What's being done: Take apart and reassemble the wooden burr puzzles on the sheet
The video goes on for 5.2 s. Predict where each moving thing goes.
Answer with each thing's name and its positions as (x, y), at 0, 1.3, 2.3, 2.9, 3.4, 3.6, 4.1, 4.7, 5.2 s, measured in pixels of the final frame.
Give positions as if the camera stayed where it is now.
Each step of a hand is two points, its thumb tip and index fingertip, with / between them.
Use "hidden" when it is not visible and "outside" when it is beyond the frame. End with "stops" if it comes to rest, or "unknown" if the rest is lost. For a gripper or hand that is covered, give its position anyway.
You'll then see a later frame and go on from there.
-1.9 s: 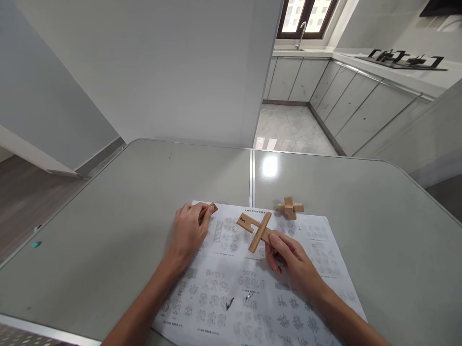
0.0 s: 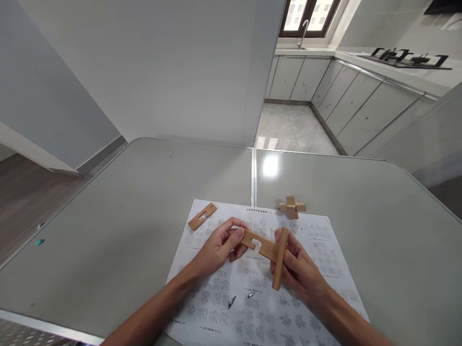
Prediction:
flat wooden slat with side notch: (259, 245) (260, 239) (245, 229) (244, 220) (221, 210) (216, 211) stops
flat wooden slat with closed slot: (280, 259) (281, 247) (264, 243) (250, 236) (231, 218) (222, 220) stops
left hand: (245, 228)/(249, 236) (245, 225)/(244, 234) (235, 231)/(234, 232) (251, 249)/(255, 240) (224, 228)/(233, 229) (231, 233)/(240, 235) (243, 249)/(251, 253) stops
right hand: (284, 250)/(273, 245) (283, 239)/(276, 237) (266, 235)/(267, 224) (264, 239)/(259, 224) (263, 242)/(257, 225) (263, 243)/(256, 231) (262, 244)/(257, 246) (266, 237)/(262, 242) (282, 225)/(282, 215)

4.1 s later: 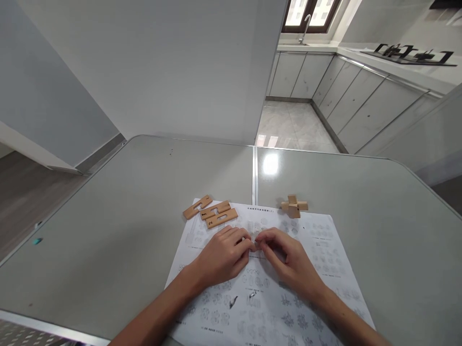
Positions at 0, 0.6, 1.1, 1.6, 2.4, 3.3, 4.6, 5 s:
chunky wooden burr puzzle: (293, 206) (293, 206) (293, 206) (293, 206) (260, 242) (259, 237) (260, 246) (257, 243)
left hand: (245, 249)/(252, 253) (246, 249)/(254, 253) (245, 249)/(252, 254) (245, 249)/(251, 254) (262, 254)/(260, 227) (270, 263)/(259, 222) (273, 278)/(263, 230) (272, 272)/(262, 228)
right hand: (264, 244)/(258, 247) (267, 237)/(264, 242) (284, 224)/(284, 214) (286, 218)/(291, 206) (269, 262)/(273, 265) (268, 244)/(263, 238) (269, 247)/(265, 240) (281, 243)/(261, 225)

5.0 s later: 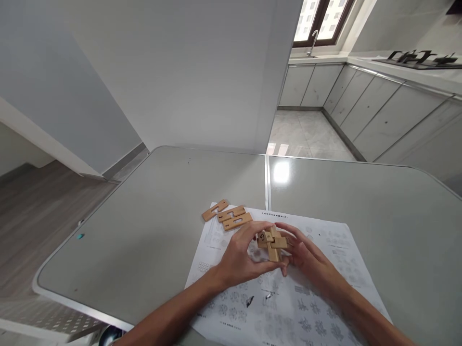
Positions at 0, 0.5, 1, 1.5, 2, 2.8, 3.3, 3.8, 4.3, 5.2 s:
chunky wooden burr puzzle: (272, 242) (279, 256) (282, 253) (282, 254) (281, 251) (280, 250) (277, 245) (269, 237) (273, 244) (270, 242)
left hand: (287, 270)/(277, 228) (292, 287)/(288, 238) (287, 274)/(278, 234) (274, 253)/(275, 243) (273, 252)/(275, 244) (271, 250)/(273, 243) (269, 244)/(266, 238) (259, 229)/(254, 226) (267, 237)/(263, 234) (280, 262)/(273, 225)
right hand: (296, 243)/(275, 227) (294, 253)/(270, 237) (295, 249)/(274, 237) (295, 246)/(273, 244) (290, 242)/(270, 241) (290, 244)/(268, 240) (292, 241)/(274, 235) (273, 255)/(277, 229) (283, 248)/(276, 238) (296, 235)/(285, 237)

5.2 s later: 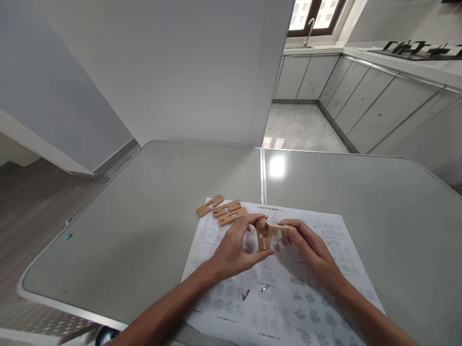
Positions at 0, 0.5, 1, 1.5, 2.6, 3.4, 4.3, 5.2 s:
flat slotted wooden slat: (210, 206) (210, 206) (210, 206) (210, 206) (210, 206) (210, 206) (212, 204) (227, 206)
chunky wooden burr puzzle: (265, 236) (262, 238) (262, 239) (263, 239) (245, 241) (201, 233) stops
left hand: (276, 256)/(268, 219) (267, 259)/(265, 224) (268, 260)/(267, 226) (272, 265)/(269, 227) (261, 261)/(254, 228) (213, 236)/(199, 217) (212, 203)/(207, 199) (236, 227)/(229, 207)
right hand: (291, 229)/(281, 231) (289, 227)/(283, 241) (284, 229)/(281, 238) (282, 231)/(276, 229) (280, 240)/(271, 236) (280, 241)/(272, 239) stops

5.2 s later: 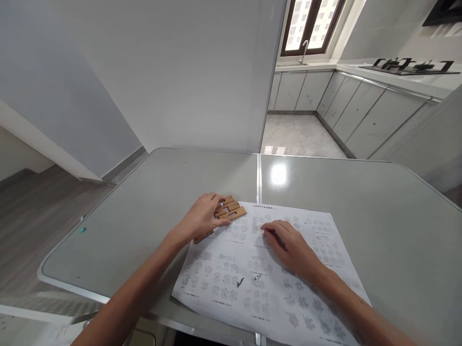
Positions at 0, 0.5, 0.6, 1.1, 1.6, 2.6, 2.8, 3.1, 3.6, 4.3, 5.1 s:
flat slotted wooden slat: (224, 202) (252, 220) (253, 219) (253, 219) (249, 213) (246, 210) stops
flat wooden slat with side notch: (227, 209) (259, 230) (259, 229) (258, 235) (258, 235) (261, 236) (262, 223) (268, 224) stops
flat wooden slat with closed slot: (234, 214) (265, 242) (264, 242) (273, 244) (277, 245) (287, 215) (291, 218) (281, 224) (287, 226) (281, 226) (270, 225)
left hand: (232, 222)/(227, 204) (258, 226)/(253, 218) (253, 221)/(251, 219) (259, 226)/(249, 225) (252, 221)/(248, 224) (267, 243)/(255, 242) (262, 228)/(260, 234) (263, 228)/(262, 237) (264, 229)/(266, 237) (266, 231)/(267, 237) (265, 230)/(266, 242)
right hand: (270, 233)/(263, 233) (274, 226)/(271, 223) (270, 231)/(267, 222) (269, 248)/(271, 225) (269, 254)/(275, 236) (285, 213)/(283, 224) (290, 206)/(276, 214) (289, 210)/(267, 214) (273, 231)/(276, 207) (271, 233)/(273, 207) (273, 236)/(265, 211)

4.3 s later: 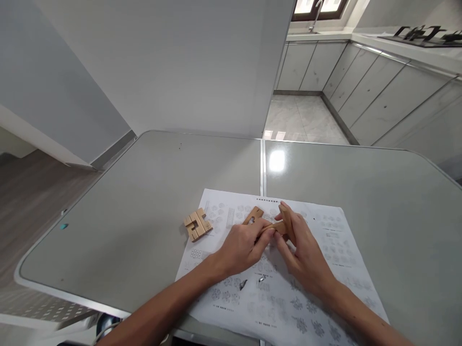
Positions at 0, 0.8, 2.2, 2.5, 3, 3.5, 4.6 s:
flat slotted wooden slat: (253, 217) (253, 217) (249, 226) (248, 228) (263, 247) (259, 227) (301, 208)
flat wooden slat with side notch: (277, 227) (282, 227) (244, 199) (248, 199) (249, 199) (246, 198) (264, 213)
flat wooden slat with closed slot: (288, 224) (275, 223) (244, 197) (246, 199) (247, 197) (245, 197) (266, 210)
left hand: (272, 231)/(272, 237) (273, 231)/(272, 243) (239, 196)/(246, 208) (241, 197)/(248, 209) (242, 197)/(248, 208) (242, 198)/(246, 209) (262, 212)/(268, 222)
right hand: (278, 233)/(280, 204) (279, 236)/(271, 208) (260, 249)/(251, 220) (257, 254)/(247, 226) (253, 262)/(260, 249) (272, 233)/(264, 223) (303, 212)/(292, 213)

